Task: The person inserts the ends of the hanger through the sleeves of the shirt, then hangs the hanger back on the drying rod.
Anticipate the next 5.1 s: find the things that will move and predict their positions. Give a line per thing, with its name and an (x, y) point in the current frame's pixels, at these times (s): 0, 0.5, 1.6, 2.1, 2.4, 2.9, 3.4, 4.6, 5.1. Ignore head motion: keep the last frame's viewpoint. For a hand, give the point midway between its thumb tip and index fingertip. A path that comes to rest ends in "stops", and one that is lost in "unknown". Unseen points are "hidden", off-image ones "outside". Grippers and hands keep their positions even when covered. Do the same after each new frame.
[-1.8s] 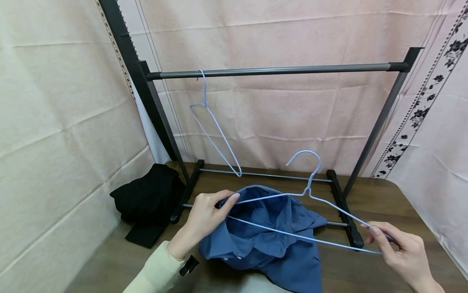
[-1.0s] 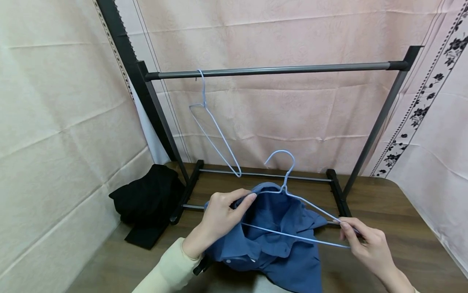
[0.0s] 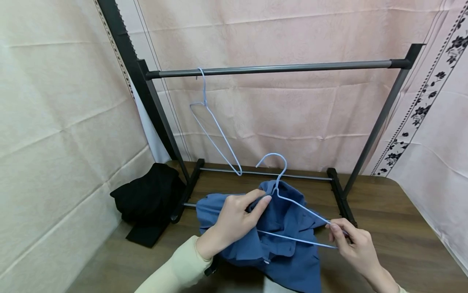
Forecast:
light blue wire hanger: (277, 194) (284, 188) (284, 189) (281, 193) (276, 195) (268, 194) (261, 196) (257, 194) (255, 190)
blue button-up shirt: (265, 236) (252, 233) (249, 232) (246, 236) stops
left hand: (266, 198) (293, 209) (226, 183) (221, 195) (225, 190) (238, 182) (252, 192) (252, 195) (250, 191)
right hand: (329, 227) (325, 226) (330, 224) (329, 227) (324, 229) (318, 227) (316, 224) (324, 217) (303, 233)

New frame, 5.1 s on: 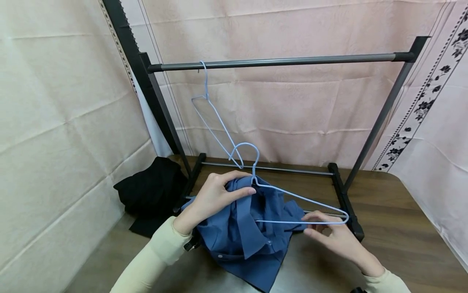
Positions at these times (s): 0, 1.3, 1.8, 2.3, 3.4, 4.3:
light blue wire hanger: (255, 183) (254, 189) (247, 188) (250, 183) (244, 173) (257, 200)
blue button-up shirt: (247, 230) (247, 229) (247, 228) (251, 228) (250, 221) (256, 224)
left hand: (250, 184) (248, 188) (237, 187) (234, 193) (223, 187) (233, 208)
right hand: (303, 226) (280, 229) (301, 214) (316, 208) (324, 199) (328, 186)

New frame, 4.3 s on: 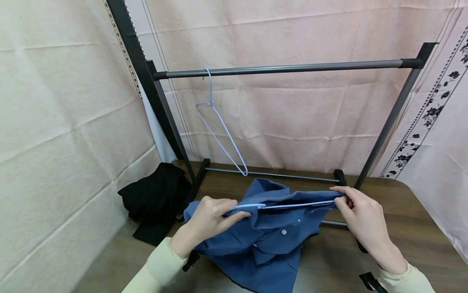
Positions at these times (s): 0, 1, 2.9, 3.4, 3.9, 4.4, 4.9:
light blue wire hanger: (261, 207) (256, 198) (246, 180) (255, 184) (249, 182) (243, 179) (240, 175)
blue button-up shirt: (260, 232) (261, 233) (260, 226) (267, 227) (264, 223) stops
left hand: (237, 215) (236, 211) (228, 198) (233, 203) (229, 201) (225, 200) (223, 195)
right hand: (334, 193) (336, 198) (334, 213) unknown

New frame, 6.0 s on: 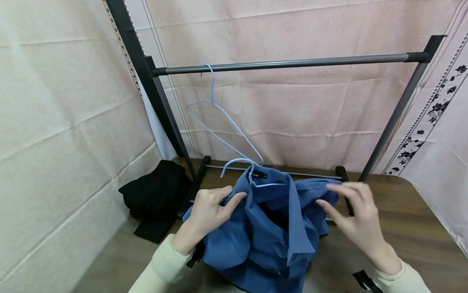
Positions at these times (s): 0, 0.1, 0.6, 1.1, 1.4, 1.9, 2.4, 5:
light blue wire hanger: (253, 184) (254, 186) (277, 208) (293, 207) (312, 203) (311, 202) (303, 189) hidden
blue button-up shirt: (265, 228) (266, 230) (267, 243) (269, 242) (271, 238) (272, 237) (275, 232) (358, 171)
left hand: (233, 202) (233, 204) (248, 218) (255, 214) (240, 203) (227, 207) (219, 203) (298, 211)
right hand: (321, 196) (324, 190) (305, 222) (315, 217) (332, 215) (331, 214) (343, 211) unknown

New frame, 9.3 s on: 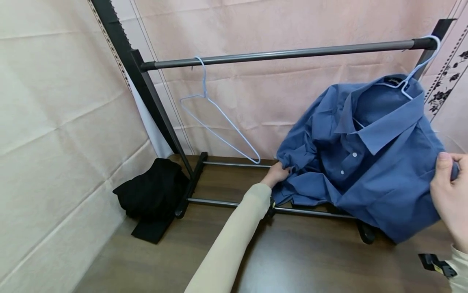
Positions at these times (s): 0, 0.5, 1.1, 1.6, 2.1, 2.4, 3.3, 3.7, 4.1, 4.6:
left hand: (290, 169) (306, 174) (263, 164) (229, 157) (197, 158) (172, 160) (131, 172) (124, 177) (127, 182) (133, 186)
right hand: (440, 159) (444, 157) (452, 142) (413, 140) (363, 146) (334, 149) (256, 161) (231, 162) (210, 165) (179, 172)

